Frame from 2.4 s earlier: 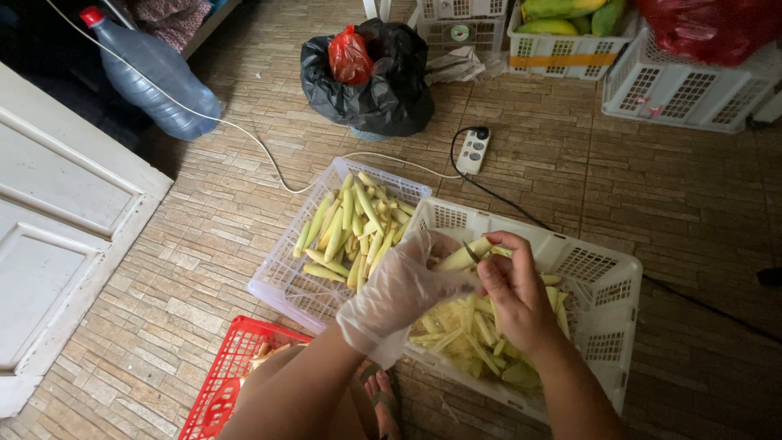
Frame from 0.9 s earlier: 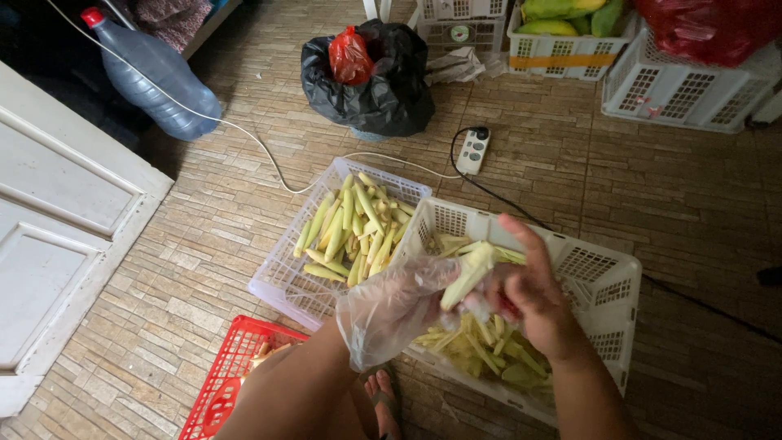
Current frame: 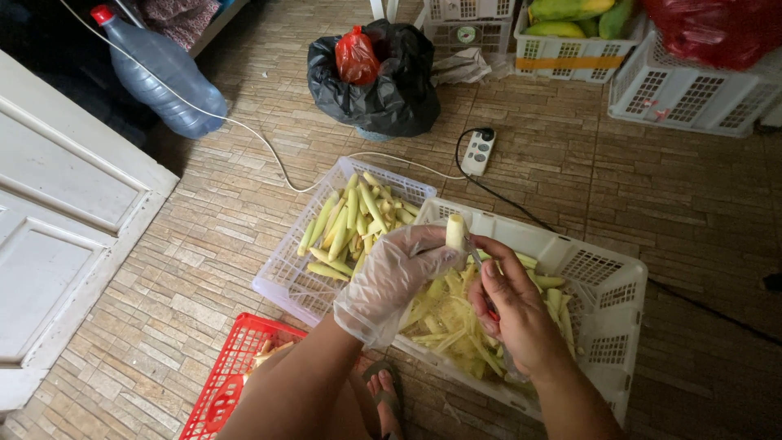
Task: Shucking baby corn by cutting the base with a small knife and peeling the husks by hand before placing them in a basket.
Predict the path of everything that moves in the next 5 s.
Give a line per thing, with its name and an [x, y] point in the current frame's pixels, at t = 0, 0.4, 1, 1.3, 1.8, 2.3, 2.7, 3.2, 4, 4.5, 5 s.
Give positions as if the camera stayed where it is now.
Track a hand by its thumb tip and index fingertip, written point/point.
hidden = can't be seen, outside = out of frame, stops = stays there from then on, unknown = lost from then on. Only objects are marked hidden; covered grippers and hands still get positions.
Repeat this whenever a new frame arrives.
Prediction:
small knife with red handle: [481, 274] [475, 277] [492, 267] [500, 262] [512, 267] [510, 263] [514, 263] [523, 257] stops
pale yellow baby corn: [456, 240] [447, 233] [433, 215] [465, 247] [471, 267] [473, 270] [471, 264] [473, 266] [465, 257] [468, 252] [477, 248]
left hand: [454, 257]/[460, 239] [444, 251]/[452, 232] [435, 238]/[441, 219] [468, 258]/[467, 246] [455, 258]/[452, 251] [451, 259]/[462, 243] [453, 264]/[467, 247] [453, 253]/[459, 242] [448, 251]/[452, 232] [450, 248]/[451, 228] [456, 243]/[449, 232]
right hand: [489, 268]/[469, 241] [481, 273]/[462, 237] [475, 280]/[471, 256] [472, 275]/[475, 267] [483, 269]/[489, 273] [499, 273]/[497, 263] [479, 267]/[483, 263] [497, 263]/[491, 246] [491, 258]/[491, 252] [500, 265]/[499, 242] [492, 254]/[490, 267]

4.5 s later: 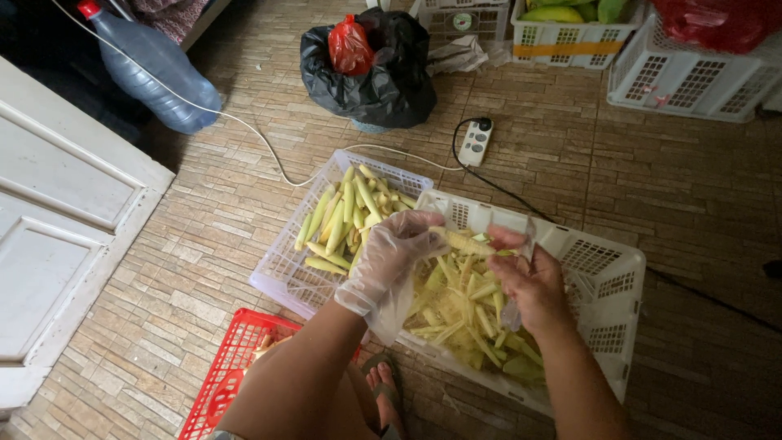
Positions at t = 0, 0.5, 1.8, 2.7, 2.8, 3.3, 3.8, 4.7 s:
small knife with red handle: [527, 251] [525, 250] [535, 254] [506, 271] hidden hidden hidden hidden
yellowish baby corn: hidden hidden hidden hidden hidden [361, 303] [361, 303] [363, 230]
left hand: [447, 239]/[448, 219] [453, 235]/[446, 223] [447, 228]/[441, 225] [447, 235]/[442, 234] [447, 236]/[444, 233] [253, 310]/[256, 307] [294, 296]/[293, 304] [358, 243]/[367, 234]
right hand: [498, 256]/[497, 233] [489, 245]/[487, 258] [505, 246]/[504, 247] [472, 266]/[476, 261] [463, 268]/[467, 263] [480, 298]/[484, 282] [498, 328]/[508, 315] [461, 268]/[450, 242]

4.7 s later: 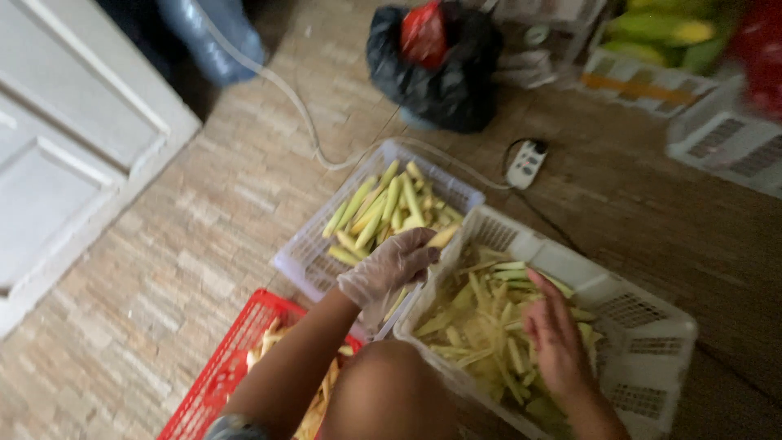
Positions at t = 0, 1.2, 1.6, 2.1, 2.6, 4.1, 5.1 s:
small knife with red handle: hidden [568, 294] [561, 287] [601, 290] [604, 292] [535, 298] [563, 327]
yellowish baby corn: [437, 242] [530, 297] [517, 281] [532, 291] [543, 295] [519, 276] [556, 302]
left hand: [431, 256]/[439, 246] [533, 311]/[528, 295] [528, 298]/[521, 270] [546, 319]/[537, 279] [563, 322]/[560, 282] [535, 303]/[515, 276] [541, 308]/[542, 291]
right hand: [544, 308]/[530, 275] [563, 300]/[549, 273] [556, 292]/[559, 264] [551, 299]/[551, 296] [563, 298]/[564, 294] [551, 313]/[549, 262] [578, 318]/[577, 271]

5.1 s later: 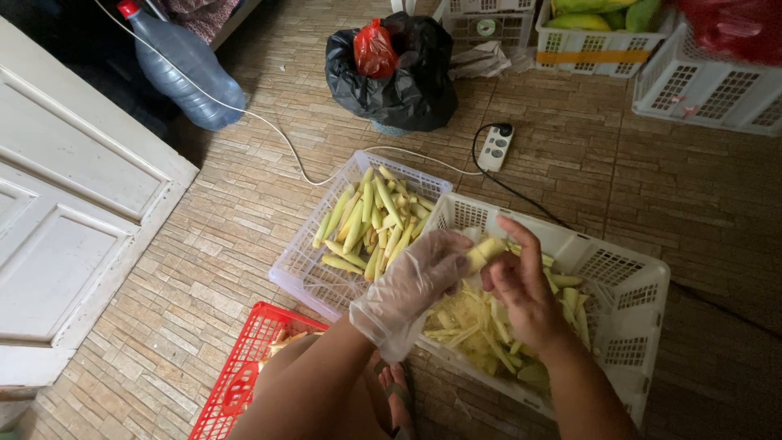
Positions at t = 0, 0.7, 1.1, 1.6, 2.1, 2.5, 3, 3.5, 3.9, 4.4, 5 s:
small knife with red handle: [491, 276] [477, 253] [478, 259] [490, 276] [474, 273] [469, 272] [455, 269] [484, 266] [498, 269] [516, 261] [536, 251]
yellowish baby corn: [481, 255] [461, 241] [476, 251] [452, 243] [449, 239] [447, 238] [436, 230] [463, 246] [468, 264] [474, 263] [496, 285]
left hand: [465, 261]/[471, 249] [467, 260]/[456, 242] [468, 268]/[469, 256] [456, 243]/[465, 244] [441, 252]/[456, 227] [447, 252]/[457, 227] [433, 240]/[442, 218] [472, 257]/[473, 245] [457, 252]/[459, 248] [459, 266]/[470, 252] [475, 270]/[479, 265]
right hand: [499, 265]/[498, 226] [491, 264]/[488, 224] [493, 270]/[498, 234] [505, 258]/[484, 229] [480, 264]/[461, 237] [477, 266]/[460, 235] [465, 269]/[463, 231] [463, 273]/[473, 281] [469, 276]/[485, 287] [492, 252]/[502, 278] [512, 247]/[513, 268]

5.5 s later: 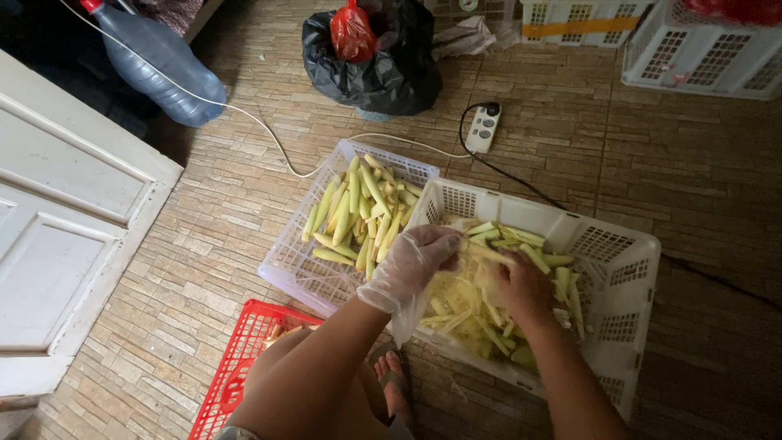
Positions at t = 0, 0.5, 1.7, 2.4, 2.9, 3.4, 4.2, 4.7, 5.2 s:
small knife with red handle: [530, 235] [534, 239] [520, 247] hidden hidden hidden [518, 249] [511, 242] [521, 233]
yellowish baby corn: [485, 253] [479, 240] [471, 238] hidden hidden hidden hidden hidden hidden
light green baby corn: hidden hidden hidden hidden hidden [352, 251] [472, 242] [486, 240] [482, 248]
left hand: [460, 237]/[459, 234] [465, 248]/[458, 240] [453, 245]/[447, 240] [263, 361]/[273, 342] [381, 262]/[380, 275] [326, 285]/[346, 272] [480, 270]/[467, 237] [490, 269]/[480, 220] [487, 270]/[490, 225]
right hand: [498, 258]/[503, 257] [499, 233]/[494, 236] [491, 242]/[492, 243] [489, 300]/[498, 292] [499, 303]/[503, 299] [474, 276]/[474, 268] [529, 268]/[509, 224] [523, 257]/[517, 215] [530, 235]/[522, 232]

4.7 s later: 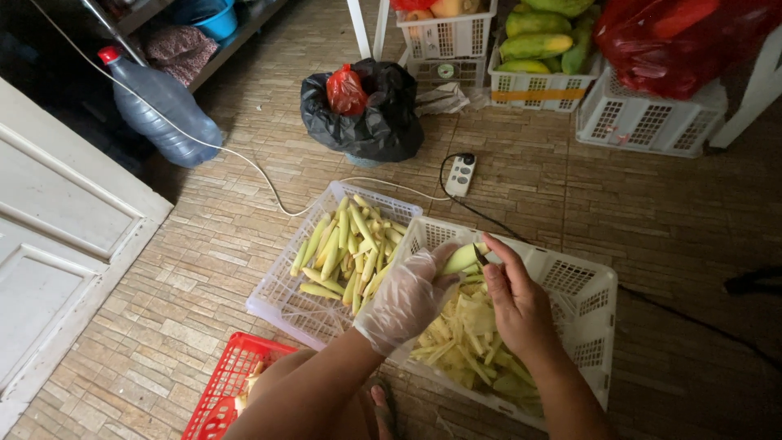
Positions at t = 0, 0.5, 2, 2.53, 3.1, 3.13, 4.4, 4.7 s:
small knife with red handle: [481, 259] [492, 257] [518, 267] [534, 265] [544, 267] [544, 267] hidden [485, 270]
light green baby corn: [462, 258] [459, 266] [472, 277] [479, 273] [480, 274] [480, 274] [434, 262] [448, 260]
left hand: [466, 282]/[457, 242] [464, 283]/[465, 247] [474, 295]/[467, 267] [476, 295]/[472, 261] [475, 297]/[476, 264] [474, 297]/[475, 263] [445, 272]/[440, 256] [454, 284]/[443, 253]
right hand: [492, 270]/[485, 238] [499, 258]/[493, 257] [472, 278]/[491, 263] [494, 277]/[495, 257] [505, 273]/[504, 274] [506, 272]/[504, 272] [511, 285]/[516, 292] [494, 273]/[487, 246]

